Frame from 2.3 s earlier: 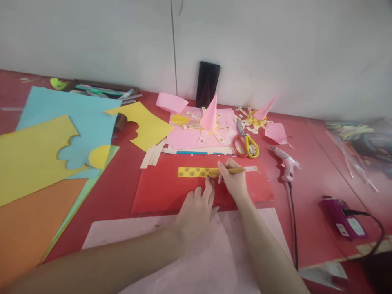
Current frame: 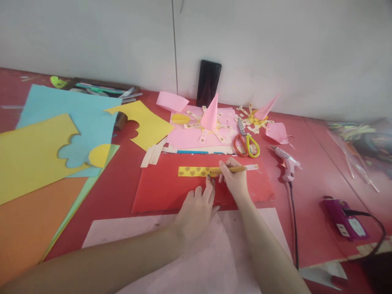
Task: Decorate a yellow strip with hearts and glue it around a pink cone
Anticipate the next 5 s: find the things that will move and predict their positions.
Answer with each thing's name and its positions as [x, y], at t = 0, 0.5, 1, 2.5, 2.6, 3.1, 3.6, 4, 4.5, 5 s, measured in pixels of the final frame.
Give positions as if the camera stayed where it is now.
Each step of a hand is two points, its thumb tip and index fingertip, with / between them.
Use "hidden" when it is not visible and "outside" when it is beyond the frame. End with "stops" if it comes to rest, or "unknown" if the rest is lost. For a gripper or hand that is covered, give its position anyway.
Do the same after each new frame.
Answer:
gold pen with clear cap: [235, 169] [235, 169] [237, 168] [237, 169] [237, 169] [237, 168] [237, 168] [248, 168] [237, 170] [235, 171]
right hand: [221, 162]/[226, 173] [222, 162]/[227, 173] [223, 162]/[228, 172] [224, 163]/[229, 173] [223, 163]/[228, 173] [224, 161]/[228, 172] [224, 162]/[229, 172] [236, 158]/[236, 169] [223, 161]/[228, 175] [221, 163]/[227, 175]

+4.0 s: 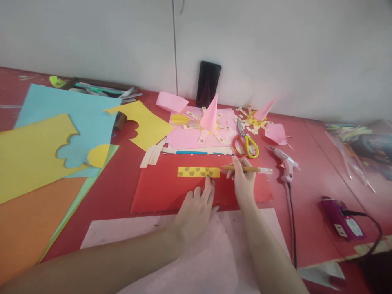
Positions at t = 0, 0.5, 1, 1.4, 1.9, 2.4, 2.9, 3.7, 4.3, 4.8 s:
gold pen with clear cap: [247, 169] [237, 170] [234, 171] [242, 169] [244, 169] [240, 171] [244, 171] [235, 171] [234, 171] [239, 171]
right hand: [235, 158]/[236, 169] [223, 162]/[227, 175] [221, 163]/[227, 175] [230, 160]/[233, 172] [233, 158]/[232, 169] [228, 160]/[228, 170] [231, 159]/[230, 171] [223, 160]/[227, 173] [221, 162]/[225, 174] [225, 161]/[229, 172]

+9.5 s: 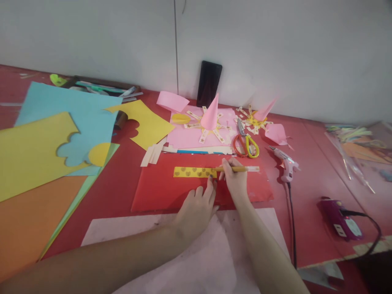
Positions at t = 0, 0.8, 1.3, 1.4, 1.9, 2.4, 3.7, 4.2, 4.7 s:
yellow paper strip with hearts: [195, 172] [195, 172] [195, 172] [195, 172] [195, 172] [195, 172] [194, 175] [195, 181] [193, 181]
gold pen with clear cap: [236, 169] [238, 169] [236, 169] [237, 169] [237, 169] [238, 168] [240, 112] [212, 107] [211, 107]
left hand: [215, 204]/[214, 184] [215, 204]/[215, 185] [215, 204]/[215, 185] [215, 204]/[215, 185] [215, 204]/[215, 185] [215, 204]/[216, 185] [216, 204]/[215, 185] [207, 198]/[212, 188] [207, 198]/[213, 187]
right hand: [224, 159]/[226, 173] [227, 160]/[229, 172] [225, 160]/[227, 173] [225, 160]/[228, 173] [226, 160]/[228, 172] [227, 160]/[229, 173] [233, 114]/[230, 115] [205, 108]/[210, 107] [208, 107]/[210, 107]

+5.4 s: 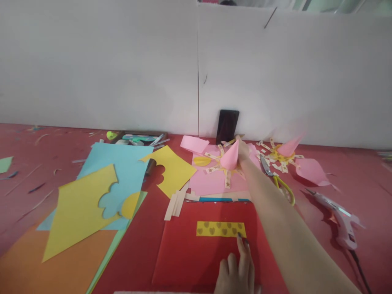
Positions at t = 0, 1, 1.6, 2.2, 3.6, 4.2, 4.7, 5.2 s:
yellow paper strip with hearts: [221, 229] [221, 221] [221, 224] [221, 223] [222, 222] [221, 223] [222, 223] [223, 229]
gold pen with clear cap: [233, 141] [291, 194] [285, 227] [278, 229] [280, 231] [290, 240] [283, 237] [275, 240]
left hand: [255, 274]/[247, 246] [254, 268]/[249, 238] [253, 269]/[248, 239] [252, 270]/[246, 239] [252, 269]/[248, 239] [251, 266]/[248, 237] stops
right hand: [228, 140]/[232, 142] [280, 187]/[268, 189] [265, 211]/[261, 219] [257, 213]/[265, 230] [261, 214]/[263, 226] [269, 215]/[265, 211] [268, 218]/[259, 211] [257, 225]/[252, 216]

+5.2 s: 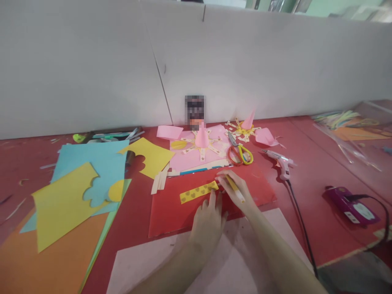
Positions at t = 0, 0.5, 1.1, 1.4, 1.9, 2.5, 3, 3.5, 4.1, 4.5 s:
yellow paper strip with hearts: [199, 192] [198, 191] [213, 177] [210, 175] [216, 182] [218, 176] [215, 175] [218, 181] stops
gold pen with clear cap: [234, 186] [231, 190] [241, 183] [241, 182] [246, 182] [247, 183] [246, 184] [249, 182] [246, 182] [244, 183]
left hand: [222, 211]/[220, 195] [222, 210]/[218, 196] [218, 205]/[212, 181] [210, 197]/[201, 176] [202, 184]/[203, 176] [200, 185]/[202, 180] [200, 184]/[203, 182] [202, 186]/[201, 177] [199, 186]/[199, 178] [205, 190]/[207, 183]
right hand: [221, 180]/[218, 177] [218, 184]/[216, 177] [225, 175]/[224, 169] [226, 176]/[225, 171] [228, 178]/[229, 173] [230, 175]/[232, 170] [231, 174]/[232, 168] [232, 174]/[233, 168] [230, 175]/[232, 170] [233, 172]/[235, 169]

